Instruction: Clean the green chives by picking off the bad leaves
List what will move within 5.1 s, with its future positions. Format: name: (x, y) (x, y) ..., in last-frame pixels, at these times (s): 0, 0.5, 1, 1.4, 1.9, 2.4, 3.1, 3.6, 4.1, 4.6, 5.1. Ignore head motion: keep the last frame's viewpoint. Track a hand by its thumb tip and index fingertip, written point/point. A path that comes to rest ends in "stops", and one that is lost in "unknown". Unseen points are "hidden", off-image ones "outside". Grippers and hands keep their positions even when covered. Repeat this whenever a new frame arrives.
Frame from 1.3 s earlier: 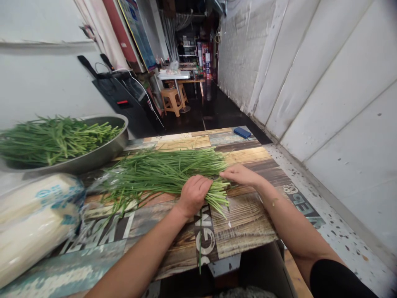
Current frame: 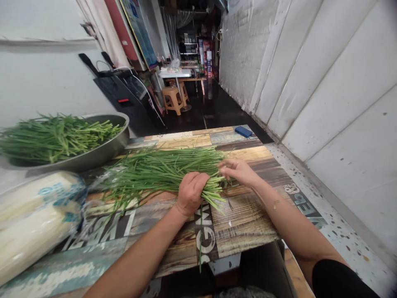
right hand: (218, 172)/(217, 171) (232, 154)/(240, 166) (228, 165)/(231, 171) (217, 180)/(218, 180) (218, 173)/(218, 175) (231, 158)/(236, 165) (222, 173)/(228, 179) (231, 162)/(231, 163) (226, 165)/(226, 167) (220, 178)/(215, 175) (223, 162)/(228, 170)

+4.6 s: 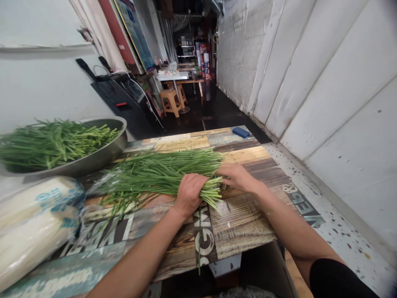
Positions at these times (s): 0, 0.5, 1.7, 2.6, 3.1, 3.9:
left hand: (207, 188)/(209, 180) (207, 187)/(209, 181) (199, 184)/(201, 176) (206, 189)/(209, 180) (206, 189)/(208, 181) (207, 192)/(208, 183)
right hand: (218, 179)/(213, 176) (221, 163)/(225, 171) (224, 175)/(223, 176) (216, 174)/(214, 176) (218, 169)/(223, 174) (218, 174)/(220, 176)

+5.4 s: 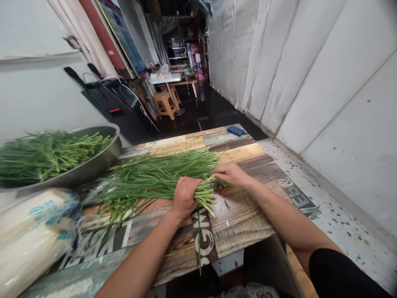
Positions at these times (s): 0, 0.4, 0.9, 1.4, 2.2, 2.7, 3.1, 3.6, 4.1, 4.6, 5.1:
right hand: (212, 175)/(212, 177) (218, 163)/(219, 168) (219, 163)/(223, 170) (219, 169)/(224, 172) (217, 172)/(225, 174) (218, 168)/(225, 173) (220, 175)/(220, 177) (223, 170)/(223, 172) (224, 166)/(224, 163) (220, 163)/(221, 165) (210, 178)/(209, 172)

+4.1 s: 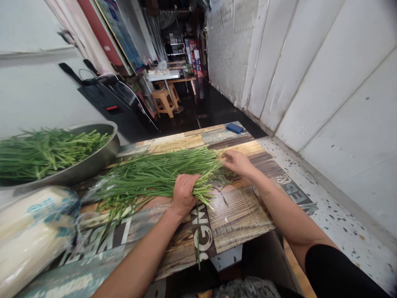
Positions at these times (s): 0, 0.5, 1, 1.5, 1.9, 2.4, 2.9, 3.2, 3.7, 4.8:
left hand: (201, 186)/(202, 179) (201, 186)/(202, 179) (200, 186)/(202, 181) (202, 187)/(204, 179) (203, 187)/(206, 181) (202, 187)/(204, 181) (195, 185)/(196, 174) (193, 185)/(194, 178) (197, 185)/(198, 175) (201, 184)/(201, 179)
right hand: (223, 164)/(223, 161) (218, 160)/(220, 163) (209, 175)/(208, 169) (208, 174)/(208, 175) (219, 158)/(225, 165) (216, 159)/(221, 166) (221, 167)/(222, 166) (222, 163)/(221, 164) (215, 164)/(217, 164) (218, 157)/(230, 166)

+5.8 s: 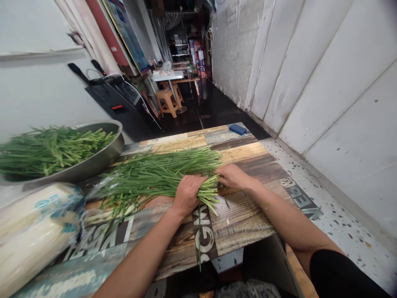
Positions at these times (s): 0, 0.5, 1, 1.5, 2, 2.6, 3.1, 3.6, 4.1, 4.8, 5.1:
left hand: (206, 189)/(207, 181) (204, 189)/(206, 181) (200, 186)/(202, 179) (198, 184)/(200, 177) (197, 182)/(197, 173) (198, 180)/(199, 176) (198, 181)/(199, 179) (197, 180)/(198, 178) (203, 185)/(204, 179) (202, 183)/(202, 183) (202, 183)/(203, 183)
right hand: (216, 177)/(219, 181) (221, 169)/(226, 172) (218, 162)/(218, 168) (225, 156)/(229, 164) (220, 163)/(224, 170) (206, 176)/(204, 174) (218, 165)/(215, 166) (222, 155)/(226, 165) (215, 173)/(214, 173) (216, 174)/(212, 172) (212, 177)/(214, 181)

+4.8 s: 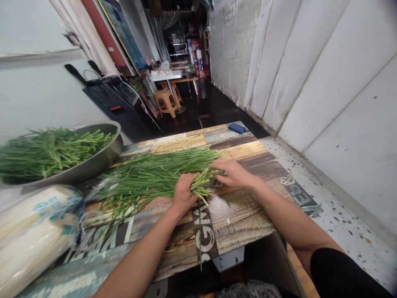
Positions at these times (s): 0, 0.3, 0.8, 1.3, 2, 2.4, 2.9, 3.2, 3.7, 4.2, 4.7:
left hand: (202, 183)/(202, 182) (201, 182)/(202, 182) (200, 182)/(200, 182) (197, 179)/(196, 173) (206, 188)/(209, 182) (204, 189)/(207, 182) stops
right hand: (215, 173)/(212, 172) (211, 177)/(214, 180) (226, 149)/(233, 159) (221, 163)/(223, 164) (209, 179)/(215, 182) (222, 166)/(233, 171) (215, 172)/(226, 176) (221, 165)/(226, 169) (224, 169)/(222, 172) (218, 169)/(225, 173) (214, 166)/(222, 175)

